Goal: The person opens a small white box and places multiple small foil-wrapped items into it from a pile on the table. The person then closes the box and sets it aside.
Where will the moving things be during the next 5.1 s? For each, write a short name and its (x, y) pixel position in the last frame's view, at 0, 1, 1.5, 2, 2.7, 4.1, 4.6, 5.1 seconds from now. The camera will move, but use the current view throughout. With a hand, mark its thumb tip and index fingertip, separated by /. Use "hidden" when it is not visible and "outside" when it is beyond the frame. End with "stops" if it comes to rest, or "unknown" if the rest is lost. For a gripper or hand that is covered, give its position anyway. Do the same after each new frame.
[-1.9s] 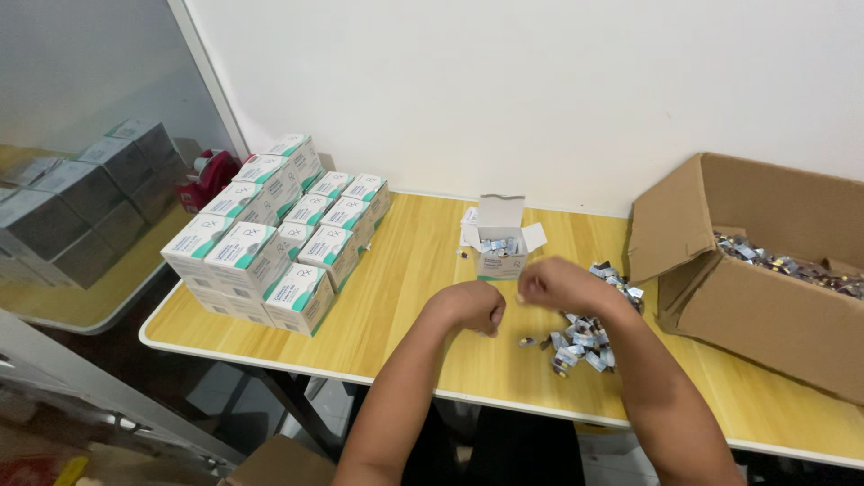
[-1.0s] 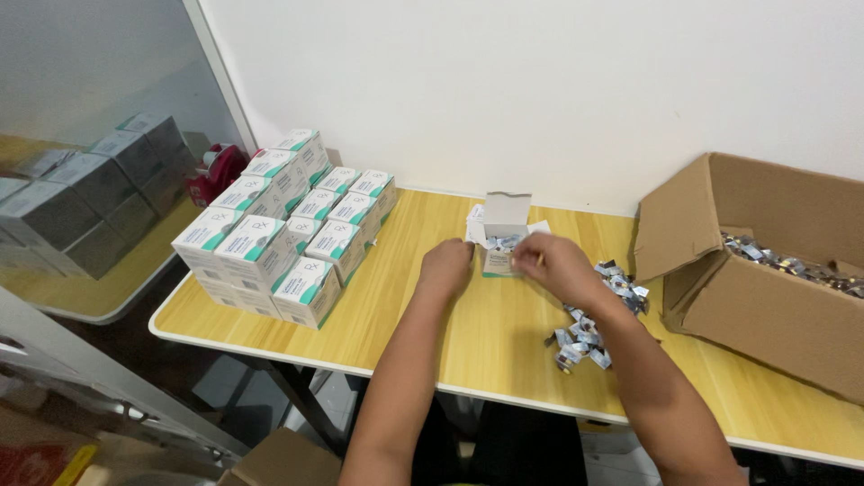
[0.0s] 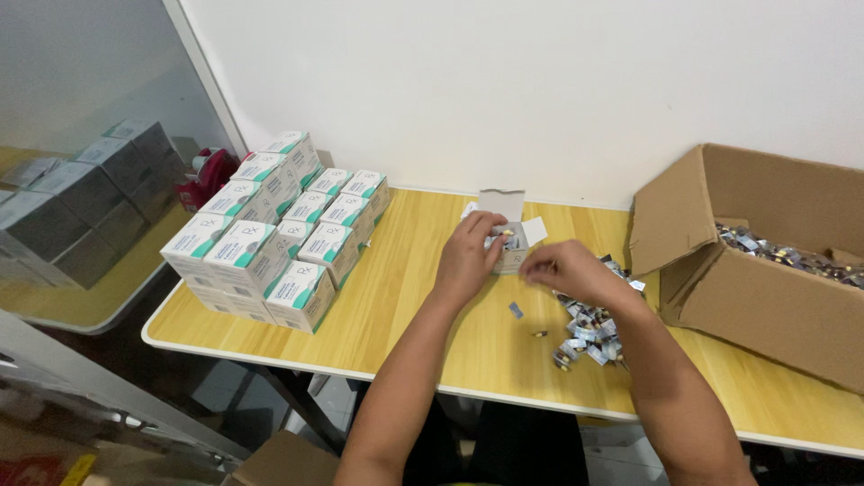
left hand: (503, 242)/(503, 231) (523, 260)/(518, 251) (566, 377)/(569, 359) (494, 325)/(508, 296) (505, 258)/(508, 235) (473, 321)/(470, 301) (457, 344)/(451, 328) (496, 238)/(494, 231)
right hand: (530, 275)/(523, 267) (531, 239)/(533, 221) (539, 274)/(543, 266) (546, 335)/(538, 317) (528, 261)/(528, 254) (528, 312)/(519, 302) (533, 278)/(525, 269) (533, 287)/(532, 276)

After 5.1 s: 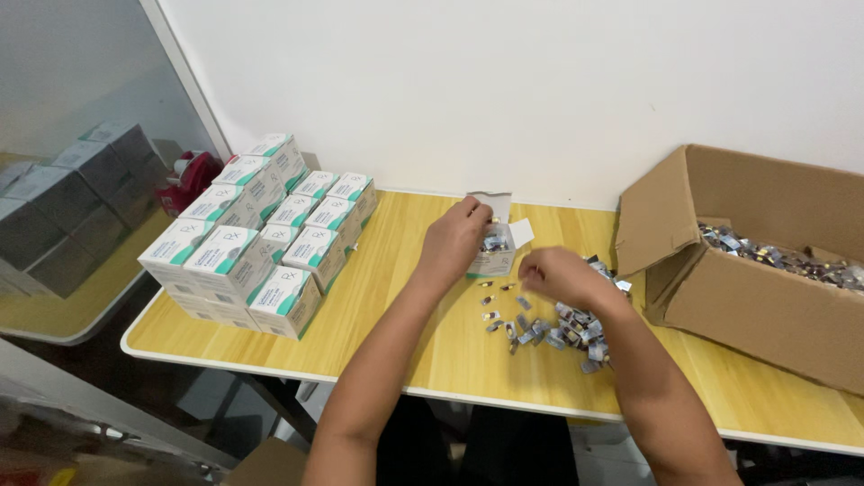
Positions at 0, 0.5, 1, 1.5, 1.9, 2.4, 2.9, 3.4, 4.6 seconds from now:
left hand: (488, 234)/(485, 228) (493, 284)/(484, 281) (493, 289)/(484, 285) (484, 237)/(483, 232) (498, 262)/(494, 257) (485, 316)/(480, 308) (493, 279)/(488, 279) (487, 275)/(484, 273) (509, 341)/(505, 313)
right hand: (525, 283)/(524, 273) (521, 244)/(520, 231) (516, 279)/(513, 274) (523, 314)/(532, 307) (526, 236)/(528, 226) (517, 327)/(516, 318) (520, 272)/(519, 266) (497, 339)/(491, 327) (526, 248)/(529, 241)

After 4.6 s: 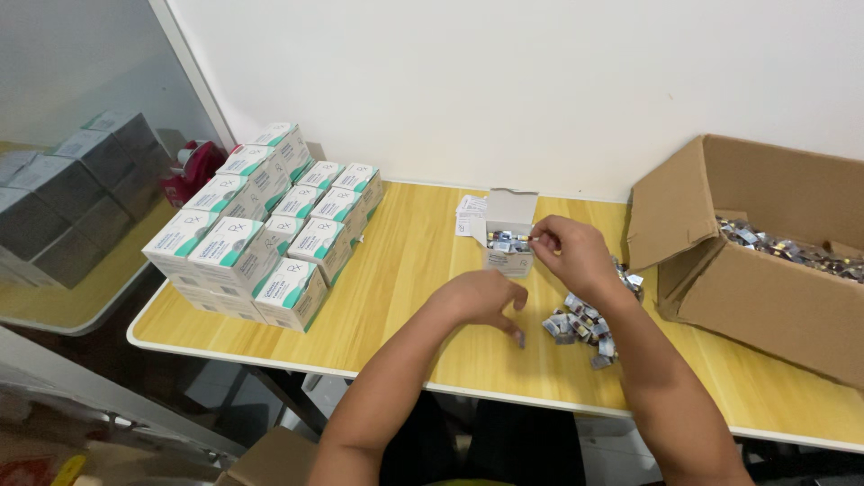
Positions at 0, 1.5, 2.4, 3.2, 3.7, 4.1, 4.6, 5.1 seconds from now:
left hand: (515, 338)/(511, 310) (493, 288)/(479, 276) (577, 321)/(579, 287) (501, 321)/(517, 299) (481, 308)/(504, 281) (497, 270)/(505, 239) (496, 284)/(493, 284) (490, 296)/(486, 284)
right hand: (533, 244)/(536, 236) (522, 261)/(522, 252) (555, 238)/(556, 229) (545, 296)/(538, 290) (547, 314)/(546, 308) (532, 247)/(534, 235) (512, 312)/(509, 308) (509, 316)/(512, 307)

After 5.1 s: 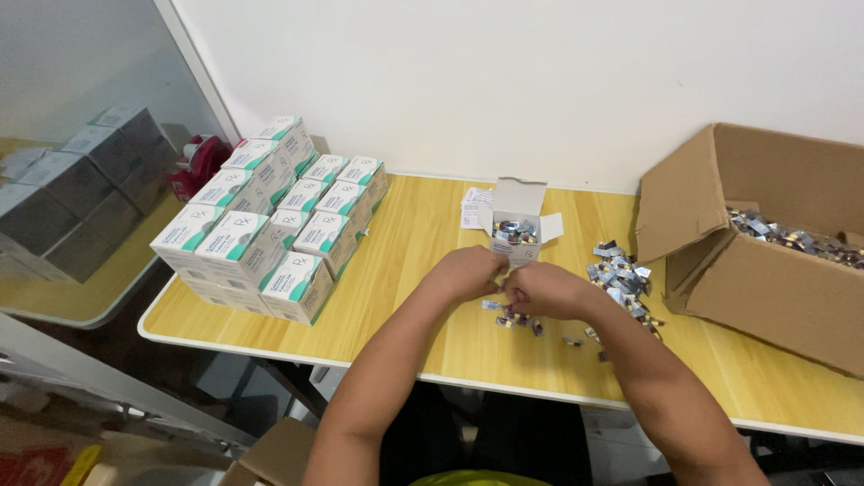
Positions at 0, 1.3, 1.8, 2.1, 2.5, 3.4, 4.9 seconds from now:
left hand: (497, 291)/(493, 279) (486, 313)/(484, 302) (515, 230)/(512, 223) (505, 297)/(501, 285) (509, 317)/(503, 308) (492, 282)/(487, 277) (530, 256)/(522, 254)
right hand: (517, 312)/(521, 303) (522, 300)/(522, 291) (523, 254)/(528, 247) (541, 289)/(537, 277) (532, 271)/(533, 265) (532, 289)/(523, 281) (568, 299)/(563, 289)

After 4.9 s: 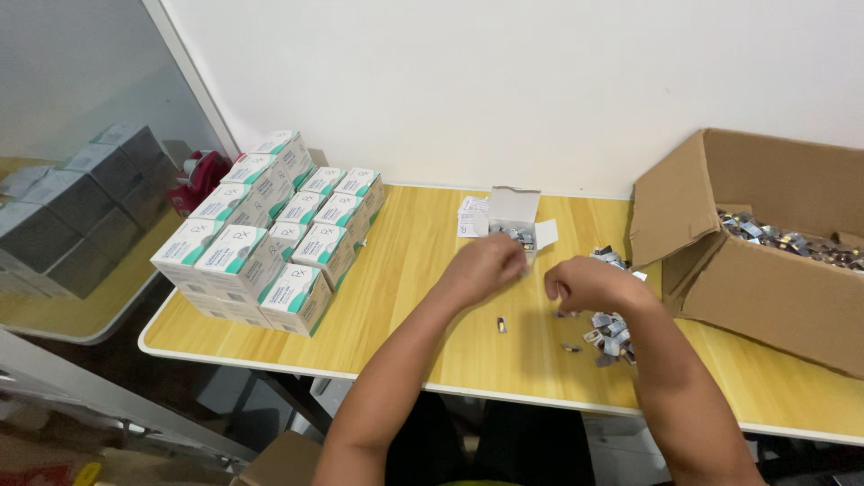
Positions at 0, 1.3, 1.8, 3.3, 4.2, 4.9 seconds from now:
foil-wrapped capsule: (501, 324) (513, 229) hidden hidden hidden hidden
foil-wrapped capsule: hidden hidden hidden (478, 321) (483, 319) (507, 237)
foil-wrapped capsule: hidden hidden hidden (509, 309) (509, 309) (534, 230)
left hand: (523, 264)/(516, 261) (524, 239)/(518, 229) (555, 329)/(553, 326) (500, 281)/(499, 277) (476, 331)/(469, 306) (513, 244)/(510, 231)
right hand: (563, 305)/(558, 295) (563, 313)/(559, 298) (603, 291)/(607, 281) (550, 264)/(553, 260) (540, 249)/(541, 241) (537, 237)/(537, 224)

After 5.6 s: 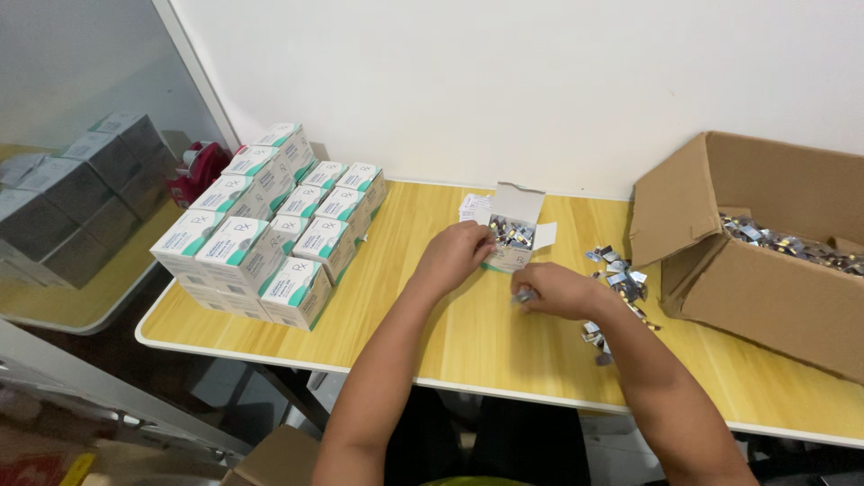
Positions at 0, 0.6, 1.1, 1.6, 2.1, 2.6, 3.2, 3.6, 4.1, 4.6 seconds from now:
foil-wrapped capsule: hidden (466, 315) (471, 308) (472, 305) (472, 305) (472, 305) (470, 308) (482, 318) (482, 318) (492, 310)
foil-wrapped capsule: hidden (502, 333) (502, 333) (502, 333) (502, 333) (502, 333) (502, 333) (508, 337) (544, 228) hidden
left hand: (493, 246)/(488, 243) (456, 327)/(465, 304) (463, 321)/(472, 296) (482, 220)/(474, 209) (477, 219)/(472, 231) (482, 228)/(473, 239) (475, 306)/(460, 291) (469, 317)/(467, 307) (514, 246)/(502, 241) (483, 334)/(488, 320)
right hand: (534, 305)/(528, 294) (521, 340)/(520, 325) (530, 242)/(526, 224) (514, 308)/(516, 302) (539, 233)/(556, 222) (551, 231)/(560, 217) (528, 259)/(532, 246) (509, 344)/(515, 334) (544, 234)/(546, 224) (557, 313)/(555, 302)

